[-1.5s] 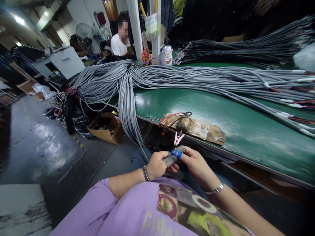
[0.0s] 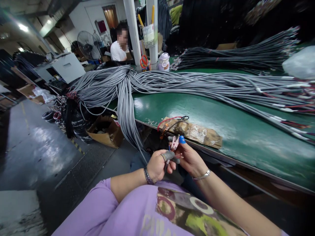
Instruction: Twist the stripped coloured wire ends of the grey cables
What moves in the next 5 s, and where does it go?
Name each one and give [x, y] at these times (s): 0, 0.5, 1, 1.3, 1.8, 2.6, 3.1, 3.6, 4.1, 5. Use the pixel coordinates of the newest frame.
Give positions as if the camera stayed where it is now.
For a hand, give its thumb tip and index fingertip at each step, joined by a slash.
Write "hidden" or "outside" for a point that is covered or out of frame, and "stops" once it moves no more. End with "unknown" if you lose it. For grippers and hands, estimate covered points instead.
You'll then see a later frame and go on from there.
grey cable with stripped coloured wire ends: [169, 156] [167, 154] [168, 154] [168, 154] [170, 164] [170, 163] [166, 160] [165, 158] [169, 157] [167, 156]
left hand: [174, 151]/[175, 159] [172, 154]/[172, 161] [176, 152]/[174, 160] [174, 153]/[172, 161] [181, 171]/[175, 175] [181, 169]/[176, 174] [175, 161]/[173, 167] [173, 159]/[171, 166] [177, 154]/[177, 162] [175, 154]/[177, 164]
right hand: [179, 135]/[172, 142] [179, 136]/[173, 142] [179, 135]/[172, 142] [184, 136]/[174, 144] [171, 161]/[175, 164] [170, 160]/[172, 163] [169, 157]/[169, 158] [173, 155]/[173, 158] [182, 135]/[172, 141] [180, 136]/[173, 141]

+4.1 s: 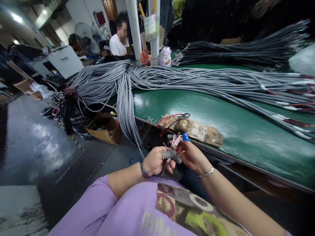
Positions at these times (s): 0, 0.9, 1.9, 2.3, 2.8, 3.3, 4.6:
left hand: [178, 152]/[177, 160] [175, 152]/[177, 161] [175, 152]/[176, 161] [173, 149]/[175, 156] [175, 149]/[175, 156] [180, 165]/[175, 169] [176, 161]/[173, 167]
right hand: [182, 133]/[172, 139] [180, 134]/[174, 139] [183, 133]/[175, 140] [182, 135]/[176, 141] [183, 134]/[172, 141] [171, 157]/[174, 160] [170, 155]/[171, 156]

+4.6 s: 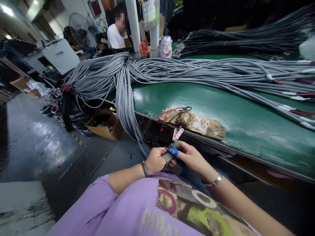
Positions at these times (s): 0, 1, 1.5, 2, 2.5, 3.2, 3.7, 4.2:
grey cable with stripped coloured wire ends: [167, 153] [164, 149] [166, 151] [166, 149] [170, 145] [168, 147] stops
left hand: [177, 155]/[175, 162] [170, 146]/[169, 153] [174, 150]/[171, 158] [173, 146]/[172, 154] [179, 144]/[178, 152] [175, 145]/[174, 152] [178, 144]/[176, 151] [174, 147]/[173, 154]
right hand: [171, 149]/[173, 151] [174, 146]/[175, 150] [169, 145]/[174, 151] [188, 135]/[178, 142] unknown

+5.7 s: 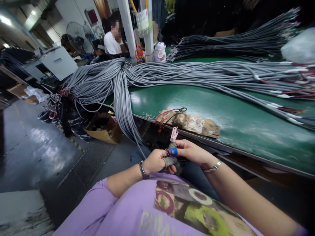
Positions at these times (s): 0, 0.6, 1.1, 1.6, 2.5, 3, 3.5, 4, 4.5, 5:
grey cable with stripped coloured wire ends: [168, 155] [167, 153] [163, 150] [163, 151] [163, 150] [166, 145] stops
left hand: [180, 160]/[175, 165] [177, 154]/[173, 160] [170, 150]/[171, 157] [171, 151]/[172, 159] [169, 150]/[170, 156] [175, 144]/[176, 152] [175, 146]/[176, 154] [174, 146]/[174, 152] [174, 146]/[175, 153] [173, 146]/[174, 150]
right hand: [169, 151]/[172, 153] [171, 149]/[173, 153] [168, 148]/[171, 150] [167, 148]/[168, 150] [179, 136]/[179, 141] [181, 128]/[171, 139] unknown

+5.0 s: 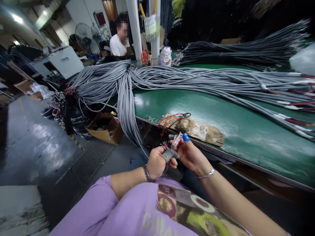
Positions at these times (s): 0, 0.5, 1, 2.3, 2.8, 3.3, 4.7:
bunch of grey cables: hidden hidden hidden hidden [145, 91] [157, 100] [173, 108]
left hand: [176, 151]/[176, 155] [175, 149]/[176, 154] [176, 151]/[175, 156] [154, 96]/[154, 88] [145, 91]/[146, 87] [142, 96]/[144, 86] [161, 110]/[163, 105]
right hand: [182, 133]/[174, 139] [181, 134]/[171, 139] [181, 133]/[175, 138] [208, 115]/[205, 116] unknown

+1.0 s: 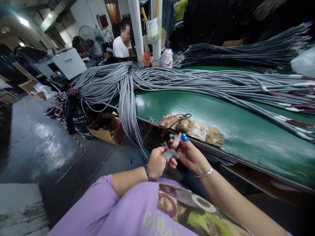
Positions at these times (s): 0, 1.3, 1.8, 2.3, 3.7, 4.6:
bunch of grey cables: hidden hidden [146, 92] [158, 101] [174, 109] [212, 102]
left hand: [176, 151]/[176, 156] [155, 98]/[155, 89] [146, 93]/[147, 88] [143, 97]/[146, 87] [162, 111]/[163, 106] [180, 105]/[176, 103]
right hand: [181, 134]/[175, 139] [209, 116]/[205, 118] unknown

